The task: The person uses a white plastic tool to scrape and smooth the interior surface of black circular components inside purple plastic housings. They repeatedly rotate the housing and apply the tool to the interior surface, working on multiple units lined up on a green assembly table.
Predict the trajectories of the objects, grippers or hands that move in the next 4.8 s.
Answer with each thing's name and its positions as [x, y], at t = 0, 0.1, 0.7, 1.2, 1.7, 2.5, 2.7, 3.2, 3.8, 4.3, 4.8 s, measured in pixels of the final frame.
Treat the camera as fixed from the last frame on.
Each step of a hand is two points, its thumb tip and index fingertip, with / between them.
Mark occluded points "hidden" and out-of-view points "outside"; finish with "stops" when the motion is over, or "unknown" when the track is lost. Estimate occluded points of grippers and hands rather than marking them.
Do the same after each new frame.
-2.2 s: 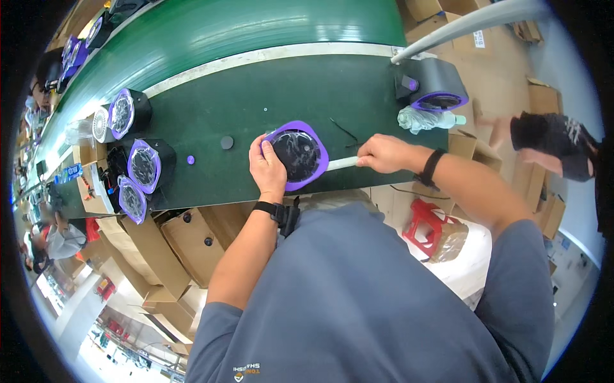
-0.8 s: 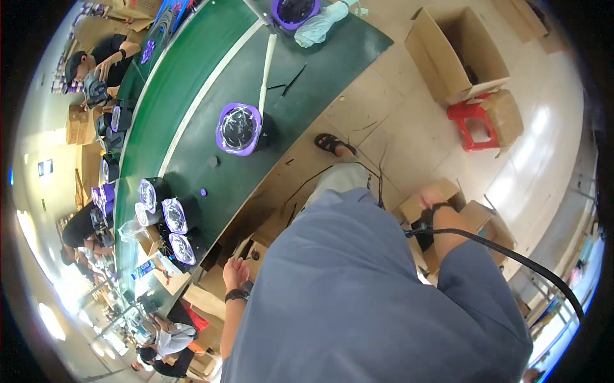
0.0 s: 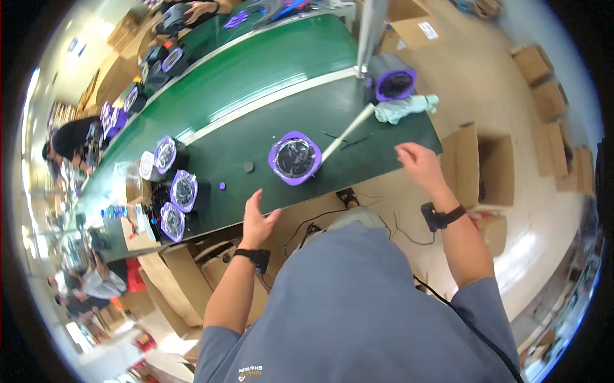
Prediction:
white plastic stick tool: [347, 132] [347, 132] [350, 151] [344, 148] [345, 147] [345, 150] [343, 151] [346, 151] [350, 161] [339, 176] [339, 190]
left hand: [278, 211]/[259, 190] [293, 205]/[269, 174] [316, 184]/[297, 144] [312, 187]/[297, 147] [312, 185]/[296, 146] [312, 187]/[297, 147] [312, 187]/[296, 146] [313, 188]/[297, 145] [313, 187]/[297, 145] [312, 190]/[297, 146] [310, 193]/[308, 144]
right hand: [399, 154]/[398, 153] [367, 138]/[367, 135] [348, 157]/[358, 155] [346, 152]/[353, 149] [345, 150]/[351, 149] [346, 153]/[352, 153] [341, 156]/[348, 154] [346, 156]/[355, 155] [348, 164]/[358, 166] [335, 179]/[346, 179] [329, 191]/[343, 196]

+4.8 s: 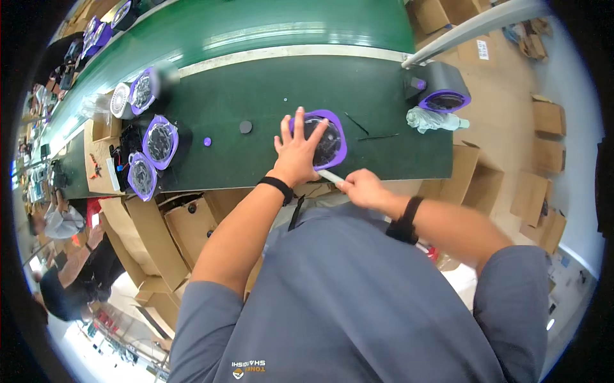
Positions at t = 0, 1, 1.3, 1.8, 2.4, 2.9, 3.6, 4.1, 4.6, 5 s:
black speaker housing with purple rim: [318, 140] [324, 133] [320, 135] [313, 136] [311, 138] [309, 141] [306, 143] [308, 142] [303, 144] [301, 147]
white plastic stick tool: [345, 185] [376, 160] [367, 175] [372, 152] [355, 183] [349, 185] [351, 183] [348, 179] [339, 186] [329, 190]
left hand: [312, 176]/[327, 123] [297, 155]/[354, 136] [295, 155]/[350, 136] [299, 167]/[342, 127] [296, 168]/[339, 128] [295, 171]/[340, 130] [285, 171]/[328, 129] [287, 171]/[331, 129] [286, 175]/[328, 129] [282, 180]/[320, 131]
right hand: [335, 183]/[347, 191] [364, 164]/[369, 165] [355, 178]/[361, 180] [359, 162]/[368, 159] [348, 185]/[353, 186] [342, 187]/[347, 189] [344, 185]/[351, 187] [337, 184]/[349, 184] [325, 189]/[338, 193] [321, 190]/[332, 199]

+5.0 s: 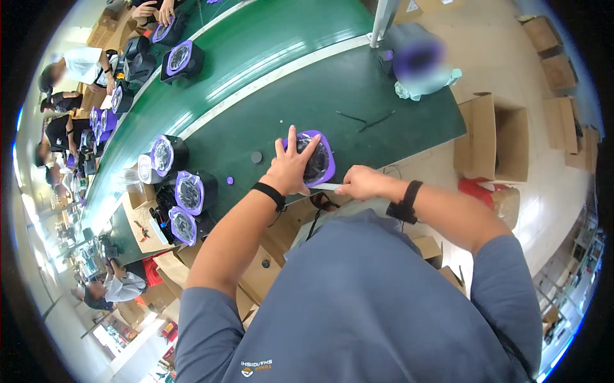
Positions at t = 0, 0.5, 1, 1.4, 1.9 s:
white plastic stick tool: [346, 189] [347, 200] [390, 163] [369, 133] [352, 118]
left hand: [303, 194]/[319, 138] [310, 201]/[324, 146] [325, 190]/[321, 136] [314, 171]/[282, 133] [300, 179]/[267, 137]
right hand: [339, 191]/[353, 196] [345, 204]/[349, 202] [387, 168]/[389, 166] [347, 158]/[350, 125] [329, 154]/[319, 106]

